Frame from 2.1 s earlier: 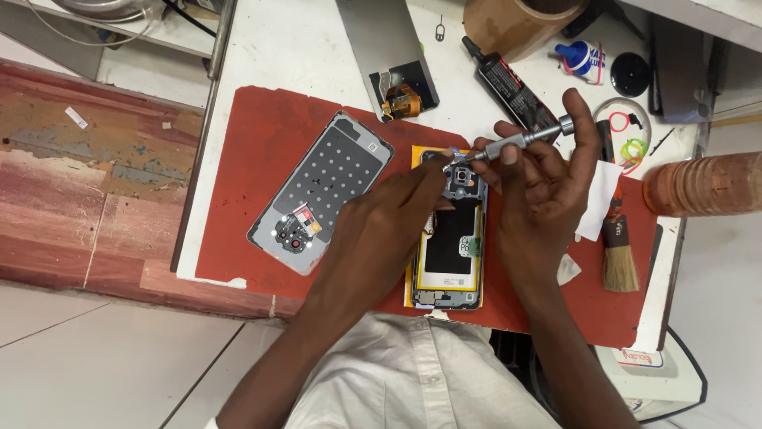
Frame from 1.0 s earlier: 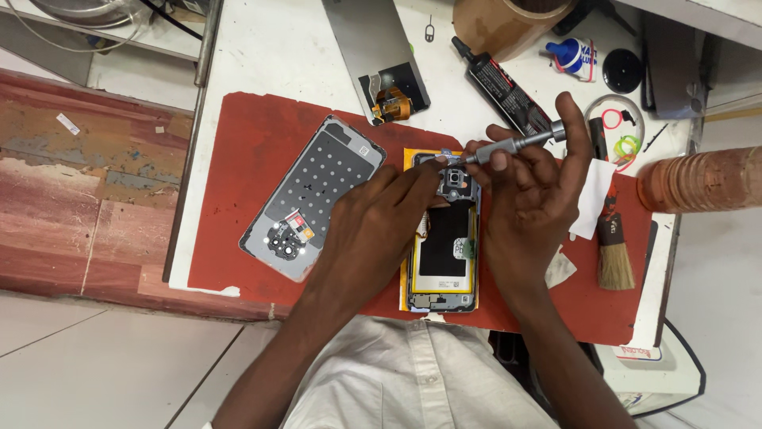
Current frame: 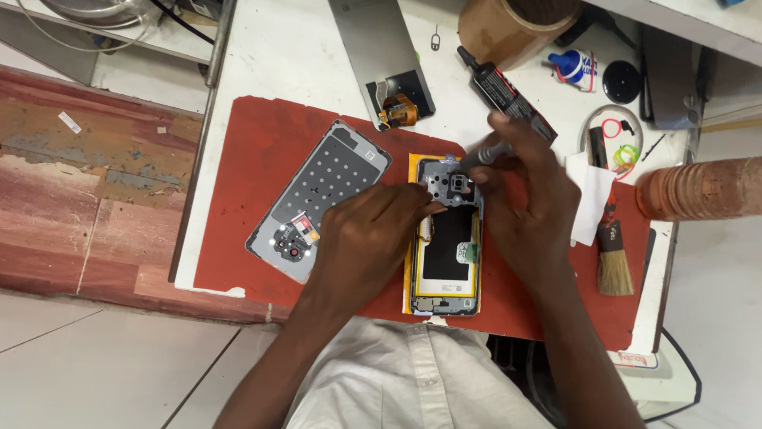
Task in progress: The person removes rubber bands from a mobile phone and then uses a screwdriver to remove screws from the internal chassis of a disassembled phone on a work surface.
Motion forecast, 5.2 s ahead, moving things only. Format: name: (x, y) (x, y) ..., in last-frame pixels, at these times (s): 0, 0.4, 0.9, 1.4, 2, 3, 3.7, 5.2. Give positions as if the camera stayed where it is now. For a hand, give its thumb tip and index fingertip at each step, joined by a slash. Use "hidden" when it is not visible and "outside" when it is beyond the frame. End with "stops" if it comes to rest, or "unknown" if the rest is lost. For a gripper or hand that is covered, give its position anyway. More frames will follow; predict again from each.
silver precision screwdriver: (483, 155) (485, 160) (508, 165) (496, 171) (511, 171) (526, 176) (501, 178) (506, 191)
right hand: (493, 170)/(494, 124) (492, 170)/(495, 125) (505, 171)/(565, 113) (488, 181)/(551, 123) (505, 179)/(573, 126) (518, 184)/(585, 139) (505, 192)/(526, 148) (489, 201)/(567, 157)

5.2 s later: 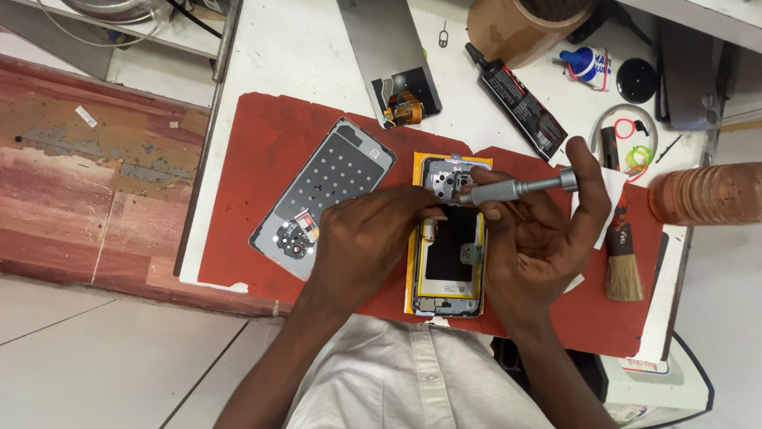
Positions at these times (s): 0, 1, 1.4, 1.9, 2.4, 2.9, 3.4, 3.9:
silver precision screwdriver: (511, 189) (514, 189) (510, 191) (511, 184) (508, 137) (495, 136) (475, 146) (455, 137)
left hand: (434, 213)/(427, 202) (421, 211)/(430, 196) (420, 209)/(431, 194) (425, 208)/(429, 195) (411, 202)/(415, 189) (423, 204)/(417, 192) (420, 205)/(416, 195) (416, 204)/(413, 192)
right hand: (493, 199)/(575, 155) (497, 197)/(587, 150) (493, 201)/(584, 151) (492, 193)/(578, 148) (493, 148)/(558, 91) (477, 152)/(546, 91) (461, 161)/(505, 109) (455, 157)/(465, 98)

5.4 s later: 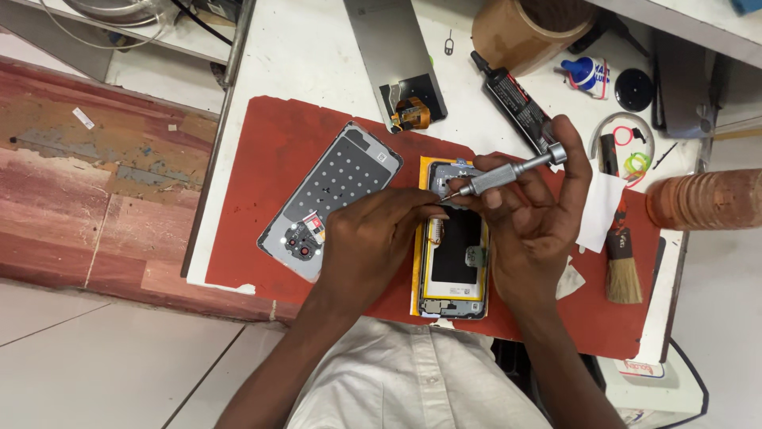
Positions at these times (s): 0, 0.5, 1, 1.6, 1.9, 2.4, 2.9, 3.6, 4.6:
silver precision screwdriver: (504, 175) (501, 184) (512, 183) (515, 181) (511, 153) (495, 155) (492, 155) (454, 178) (459, 172)
right hand: (499, 193)/(558, 134) (485, 198)/(558, 144) (501, 196)/(566, 144) (510, 197)/(572, 141) (497, 168)/(553, 110) (478, 167)/(538, 108) (477, 168)/(539, 107) (460, 188)/(484, 138) (466, 187)/(465, 136)

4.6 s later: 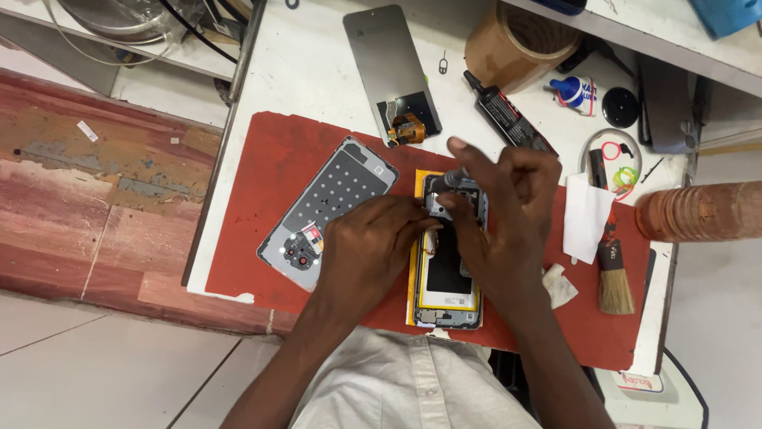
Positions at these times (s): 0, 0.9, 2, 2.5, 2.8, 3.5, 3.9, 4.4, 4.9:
silver precision screwdriver: (450, 180) (518, 171) (494, 190) (530, 157) (532, 155) (527, 156) stops
right hand: (457, 194)/(454, 146) (510, 176)/(574, 128) (488, 198)/(543, 143) (520, 164)/(578, 112) (521, 161)/(578, 116) stops

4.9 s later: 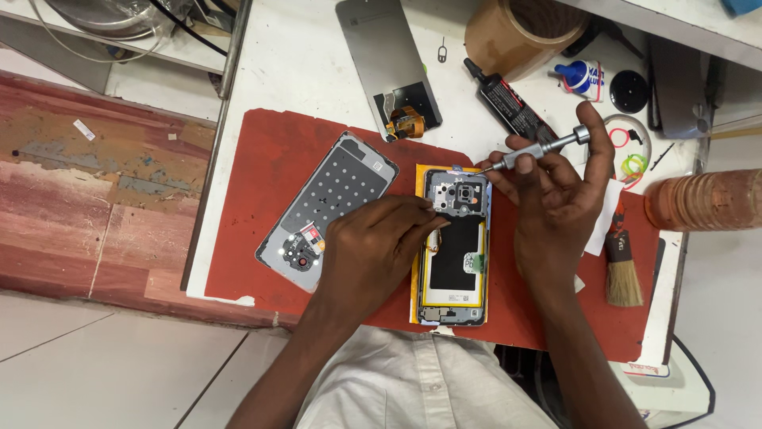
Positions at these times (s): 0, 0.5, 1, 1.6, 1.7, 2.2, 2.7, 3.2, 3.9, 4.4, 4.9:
silver precision screwdriver: (533, 153) (504, 159) (505, 160) (507, 151) (506, 156) (527, 148) (499, 180) (498, 188) (554, 257) (536, 297) (529, 316)
left hand: (440, 224)/(427, 219) (439, 223)/(426, 218) (439, 222)/(428, 217) (438, 225)/(429, 219) (439, 225)/(429, 217) (436, 224)/(435, 218) (436, 220)/(428, 209) (436, 220)/(428, 209) (420, 220)/(427, 215) (452, 258)/(447, 250) (458, 261)/(451, 253)
right hand: (522, 159)/(585, 110) (509, 174)/(537, 119) (504, 170)/(528, 121) (502, 164)/(527, 116) (503, 166)/(528, 118) (498, 166)/(560, 105) (489, 192)/(554, 123) (483, 200)/(555, 139) (555, 276)/(618, 219) (519, 305)/(579, 270) (520, 309)/(572, 303)

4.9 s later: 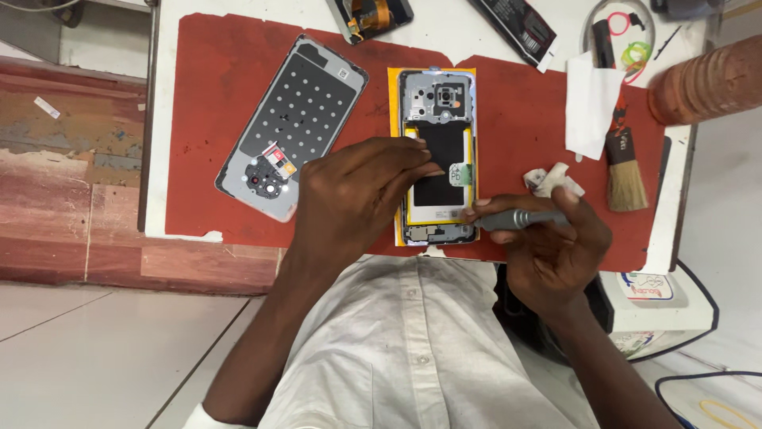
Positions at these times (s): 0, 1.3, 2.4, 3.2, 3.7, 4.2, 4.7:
silver precision screwdriver: (514, 219) (489, 225) (516, 201) (510, 224) (547, 212) (524, 215) (519, 216)
left hand: (429, 166)/(420, 158) (449, 235)/(440, 225) (450, 229)/(438, 218) (451, 228)/(438, 217) (454, 252)/(456, 196) stops
right hand: (506, 219)/(559, 189) (517, 215)/(514, 206) (513, 202)/(575, 163) (506, 221)/(571, 197) (546, 210)/(604, 190) (537, 215)/(583, 194) (529, 219)/(548, 197)

